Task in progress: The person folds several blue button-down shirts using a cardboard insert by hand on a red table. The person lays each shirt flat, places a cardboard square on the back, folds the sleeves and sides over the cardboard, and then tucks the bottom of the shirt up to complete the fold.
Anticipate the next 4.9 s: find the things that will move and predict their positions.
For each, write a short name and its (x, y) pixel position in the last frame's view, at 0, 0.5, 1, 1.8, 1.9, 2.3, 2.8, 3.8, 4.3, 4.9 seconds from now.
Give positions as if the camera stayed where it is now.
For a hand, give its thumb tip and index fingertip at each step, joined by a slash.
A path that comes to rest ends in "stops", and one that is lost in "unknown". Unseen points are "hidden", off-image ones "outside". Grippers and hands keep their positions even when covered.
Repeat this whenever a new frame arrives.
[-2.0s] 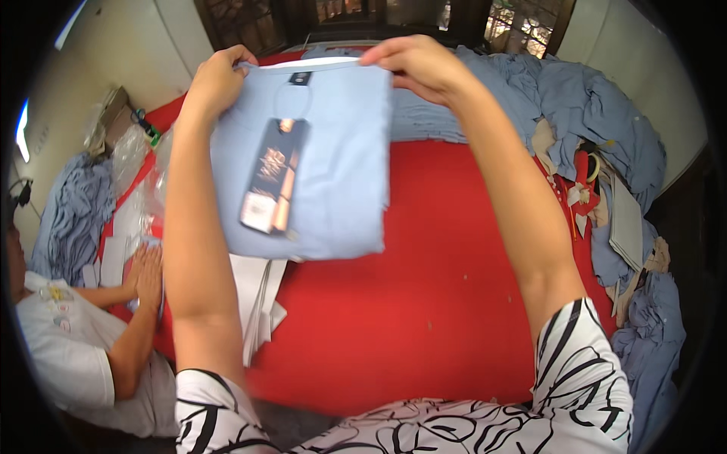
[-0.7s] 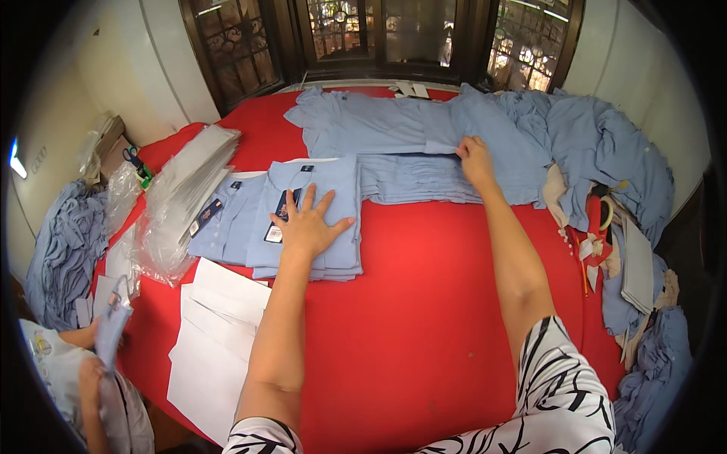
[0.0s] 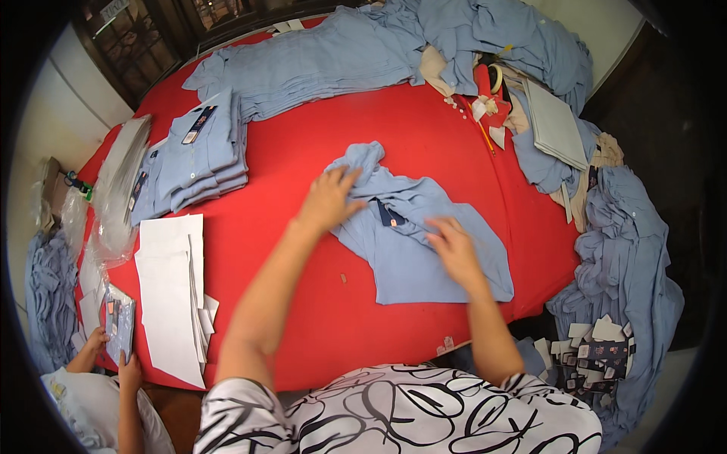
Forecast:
blue button-down shirt with white-backed tag: (418, 233) (389, 315) (399, 356) (358, 234) (359, 233) (412, 286) (404, 273) (376, 259) stops
left hand: (354, 199)/(357, 173) (313, 379)/(290, 380) (127, 405)/(117, 378) (298, 249)/(275, 246) (283, 237)/(270, 239) (338, 387)/(334, 377) (308, 339)/(299, 331) (315, 213)/(302, 191) unknown
right hand: (431, 233)/(430, 226) (451, 240)/(450, 237) (623, 285)/(617, 286) (421, 275)/(429, 260) (439, 264)/(441, 253) (553, 266)/(549, 259) (519, 282)/(521, 264) (456, 141)/(462, 146) (536, 154)/(539, 161) (457, 151)/(464, 145)

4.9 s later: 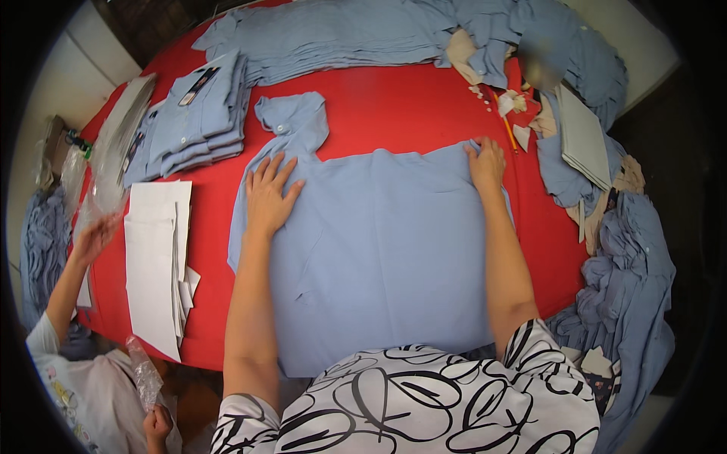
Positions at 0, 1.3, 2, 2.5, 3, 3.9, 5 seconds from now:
blue button-down shirt with white-backed tag: (375, 250) (387, 246) (377, 247) (373, 247) (378, 249) (378, 249) (363, 233)
square cardboard insert: (584, 135) (584, 135) (584, 135) (584, 135) (584, 135) (586, 135) (290, 291)
left hand: (295, 183)/(291, 161) (267, 359)/(255, 363) (271, 288)/(259, 265) (247, 249)/(234, 230) (244, 254)/(231, 234) (253, 251)/(238, 234) (238, 338)/(236, 338)
right hand: (477, 143)/(486, 138) (522, 318)/(527, 313) (513, 244)/(518, 231) (509, 178)/(515, 178) (578, 273)/(584, 278) (557, 133)/(577, 130) (331, 234)/(323, 226)

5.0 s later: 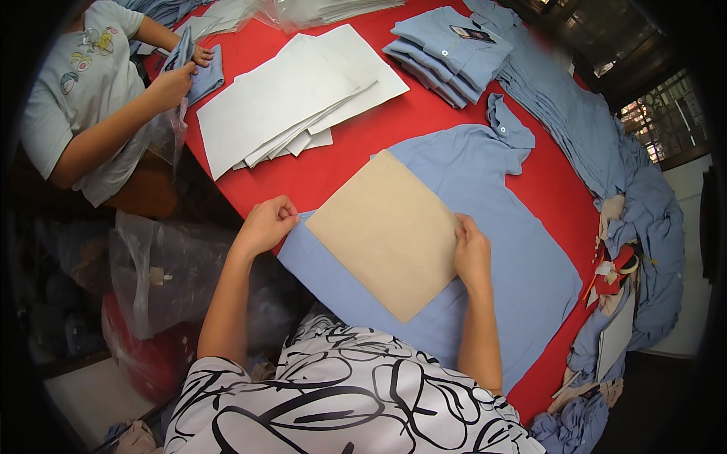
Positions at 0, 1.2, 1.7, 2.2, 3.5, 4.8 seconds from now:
blue button-down shirt with white-backed tag: (466, 250) (466, 260) (466, 260) (476, 266) (446, 305) (438, 301)
left hand: (295, 219)/(291, 217) (397, 260)/(398, 219) (397, 261)/(396, 219) (385, 253)/(391, 219) (358, 225)/(366, 210) (359, 242)/(375, 205)
right hand: (461, 229)/(458, 218) (453, 238)/(451, 226) (491, 195)/(496, 186) (486, 153)/(491, 145) (530, 386)/(543, 375) (551, 344)/(555, 347)

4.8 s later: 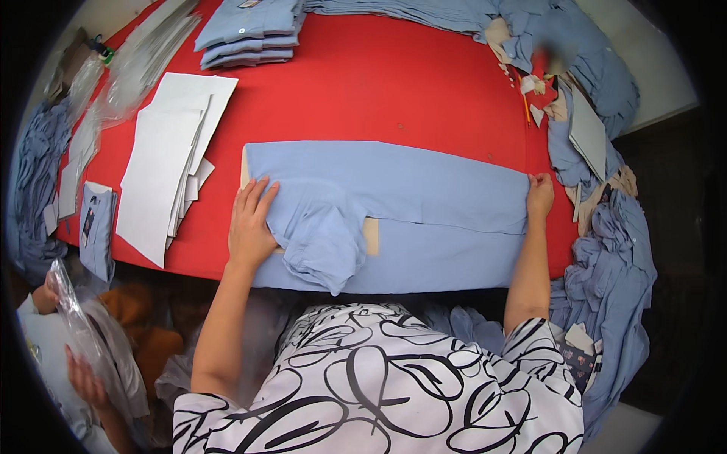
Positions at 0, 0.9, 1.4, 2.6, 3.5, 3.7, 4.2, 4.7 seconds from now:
blue button-down shirt with white-backed tag: (384, 216) (359, 239) (344, 249) (369, 241) (367, 222) (364, 226) (327, 264) (353, 228)
left hand: (290, 223)/(276, 185) (280, 225)/(286, 207) (275, 224)/(288, 210) (283, 220)/(283, 210) (275, 193)/(277, 206) (274, 195)/(276, 208) (284, 190)/(280, 204) (281, 212)/(271, 196)
right hand: (532, 177)/(537, 177) (336, 271)/(323, 255) (409, 337)/(388, 338) (426, 301)/(427, 304) (359, 284)/(354, 270) (356, 296)/(347, 283) (330, 284)/(318, 295) (371, 251)/(363, 241)

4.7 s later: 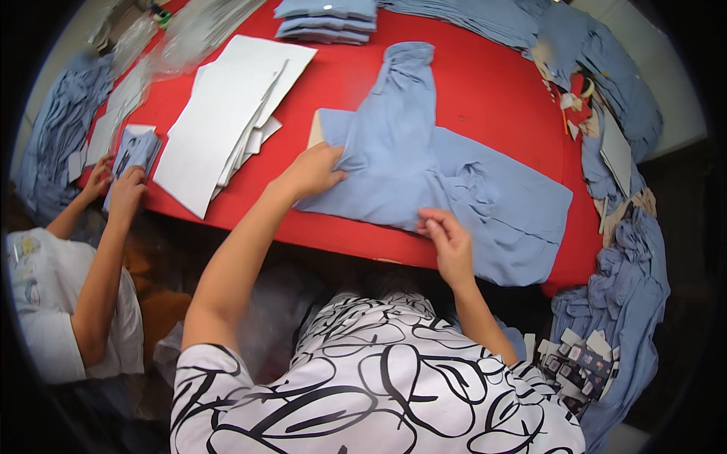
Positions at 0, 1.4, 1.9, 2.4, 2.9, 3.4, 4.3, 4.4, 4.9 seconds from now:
blue button-down shirt with white-backed tag: (432, 187) (461, 183) (437, 182) (432, 167) (443, 175) (434, 198) (439, 179) (430, 174) (431, 174)
left hand: (345, 177)/(336, 161) (332, 130)/(322, 129) (338, 139)/(330, 132) (343, 150)/(338, 133) (329, 135)/(333, 126) (401, 177)/(413, 164) (453, 215)/(462, 192) (451, 211)/(457, 194) (503, 194)/(499, 187)
right hand: (431, 224)/(423, 215) (562, 207)/(565, 211) (532, 152)/(534, 142) (413, 60)/(399, 52) (469, 209)/(458, 203) (555, 223)/(565, 217) (516, 206)/(527, 195) (470, 212)/(475, 197) (512, 204)/(512, 202)

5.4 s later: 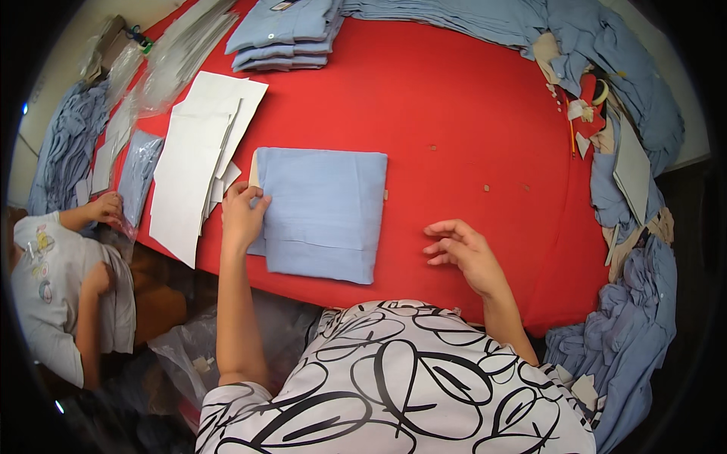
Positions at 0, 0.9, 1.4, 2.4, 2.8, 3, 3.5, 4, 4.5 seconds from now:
blue button-down shirt with white-backed tag: (320, 213) (443, 187) (439, 183) (438, 187) (454, 191) (477, 187) (412, 201) (414, 199) (304, 19)
square cardboard insert: hidden (438, 191) (438, 189) (438, 190) (452, 198) (484, 163) (414, 192) (414, 191) (305, 12)
left hand: (270, 193)/(262, 190) (371, 224)/(367, 224) (385, 231)/(377, 230) (386, 241)/(368, 232) (386, 222)/(384, 202) (378, 139)/(385, 95) (379, 120)/(377, 116) (380, 125)/(381, 114) outside
right hand: (444, 239)/(433, 226) (396, 207)/(399, 169) (483, 240)/(487, 234) (475, 247)/(490, 250) (518, 236)/(519, 228) (585, 197)/(571, 192) (473, 148)/(476, 139) (467, 186)/(474, 147) outside

